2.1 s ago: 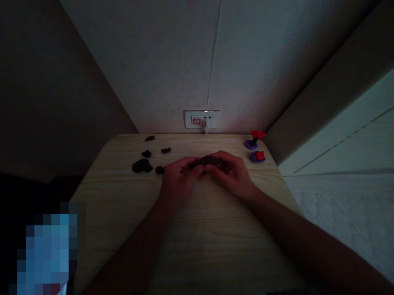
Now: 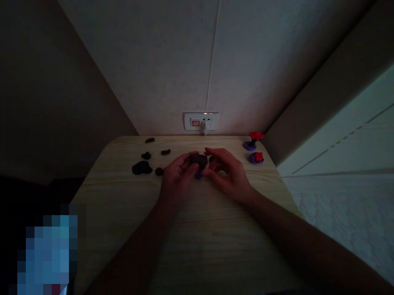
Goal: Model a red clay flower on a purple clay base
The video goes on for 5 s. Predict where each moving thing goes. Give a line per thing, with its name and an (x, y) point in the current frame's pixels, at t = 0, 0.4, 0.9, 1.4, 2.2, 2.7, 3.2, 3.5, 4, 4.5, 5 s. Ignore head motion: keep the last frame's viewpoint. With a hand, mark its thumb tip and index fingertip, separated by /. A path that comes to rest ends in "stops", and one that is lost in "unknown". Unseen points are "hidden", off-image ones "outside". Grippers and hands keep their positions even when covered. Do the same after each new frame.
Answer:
dark brown clay lump: (198, 161) (203, 162) (205, 168) (204, 164) (205, 164) (206, 167) (200, 162) (168, 159) (179, 166) (183, 177) (196, 168)
left hand: (202, 164)/(199, 153) (203, 166)/(203, 155) (208, 171)/(205, 164) (204, 165)/(201, 160) (202, 164)/(200, 160) (208, 171)/(205, 164) (203, 164)/(200, 160) (182, 159)/(175, 156) (195, 163)/(194, 166) (180, 153)/(189, 179) (209, 175)/(201, 155)
right hand: (203, 174)/(203, 151) (205, 172)/(205, 160) (209, 174)/(208, 170) (201, 178)/(205, 162) (202, 176)/(205, 161) (204, 178)/(208, 168) (206, 177)/(212, 162) (236, 145)/(235, 145) (225, 151)/(224, 150) (214, 162)/(211, 165) (203, 174)/(201, 161)

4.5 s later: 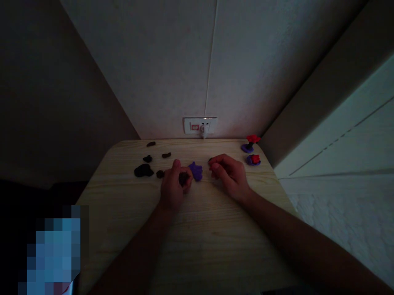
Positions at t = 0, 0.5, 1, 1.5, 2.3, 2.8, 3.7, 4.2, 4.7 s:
dark brown clay lump: (183, 179) (195, 170) (199, 166) (201, 168) stops
left hand: (180, 156)/(189, 181) (208, 177)/(200, 158) (204, 169)/(201, 160) (206, 173)/(202, 162) (204, 172)/(200, 163) (205, 171)/(199, 161) (205, 173)/(199, 161) (202, 169)/(199, 162) (202, 168)/(199, 163)
right hand: (212, 164)/(210, 167) (202, 175)/(200, 164) (203, 175)/(204, 165) (204, 176)/(205, 164) (202, 176)/(202, 165) (205, 173)/(203, 163) (203, 174)/(201, 163) (204, 172)/(202, 165) (204, 172)/(202, 167)

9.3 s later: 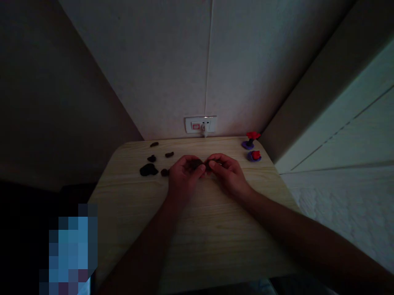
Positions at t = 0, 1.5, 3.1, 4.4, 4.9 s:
dark brown clay lump: (205, 165) hidden (192, 161) hidden hidden
left hand: (207, 166)/(199, 162) (195, 170)/(196, 182) (178, 143)/(198, 142) unknown
right hand: (209, 163)/(209, 162) (213, 153)/(225, 172) (183, 160)/(184, 162) (176, 156)/(193, 173) (160, 185)/(157, 155)

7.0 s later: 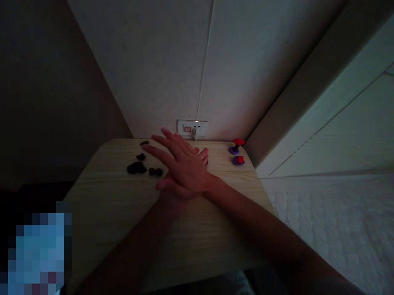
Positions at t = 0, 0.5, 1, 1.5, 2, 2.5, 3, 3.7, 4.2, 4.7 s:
dark brown clay lump: hidden hidden hidden (193, 157) (186, 156) (183, 155) (187, 153) (184, 153) hidden hidden
right hand: (147, 192)/(143, 149) (134, 213)/(130, 159) (167, 160)/(166, 133) (193, 135)/(187, 121) (192, 127)/(187, 134) (184, 161)/(178, 152) (190, 156)/(183, 153) (180, 159)/(182, 150) (158, 168)/(158, 147) (156, 174)/(158, 143)

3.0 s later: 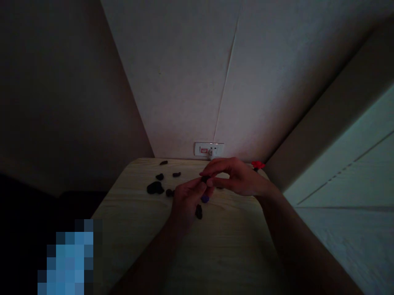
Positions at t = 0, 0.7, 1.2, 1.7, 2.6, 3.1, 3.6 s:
left hand: (206, 182)/(211, 186) (199, 175)/(203, 178) (189, 176)/(199, 170) (188, 170)/(206, 165) unknown
right hand: (208, 184)/(201, 179) (198, 185)/(200, 175) (177, 195)/(177, 171) (175, 200)/(177, 167) (166, 212)/(173, 168) (160, 231)/(162, 176) (160, 222)/(165, 173)

